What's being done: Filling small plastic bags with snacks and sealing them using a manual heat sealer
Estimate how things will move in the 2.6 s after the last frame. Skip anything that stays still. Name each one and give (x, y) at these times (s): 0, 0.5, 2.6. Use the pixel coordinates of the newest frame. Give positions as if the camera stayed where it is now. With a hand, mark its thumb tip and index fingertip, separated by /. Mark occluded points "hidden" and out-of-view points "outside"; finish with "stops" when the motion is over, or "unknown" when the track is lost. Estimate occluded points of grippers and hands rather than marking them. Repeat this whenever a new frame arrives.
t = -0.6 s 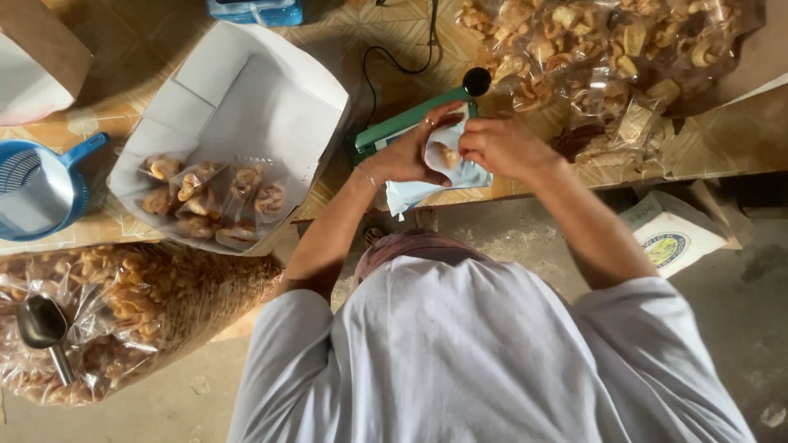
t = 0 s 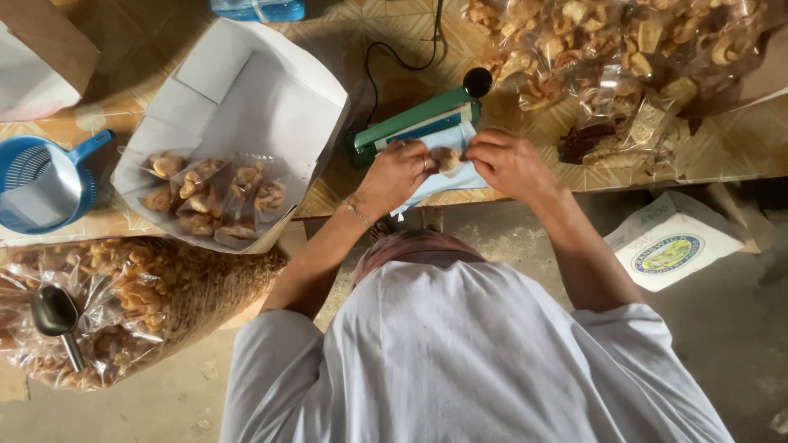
small clear bag of snacks: (447, 161) (448, 180) (437, 136)
left hand: (436, 171)/(431, 168) (415, 156)/(422, 146) (421, 151)/(407, 126)
right hand: (470, 157)/(468, 160) (453, 150)/(454, 148) (459, 77)/(445, 77)

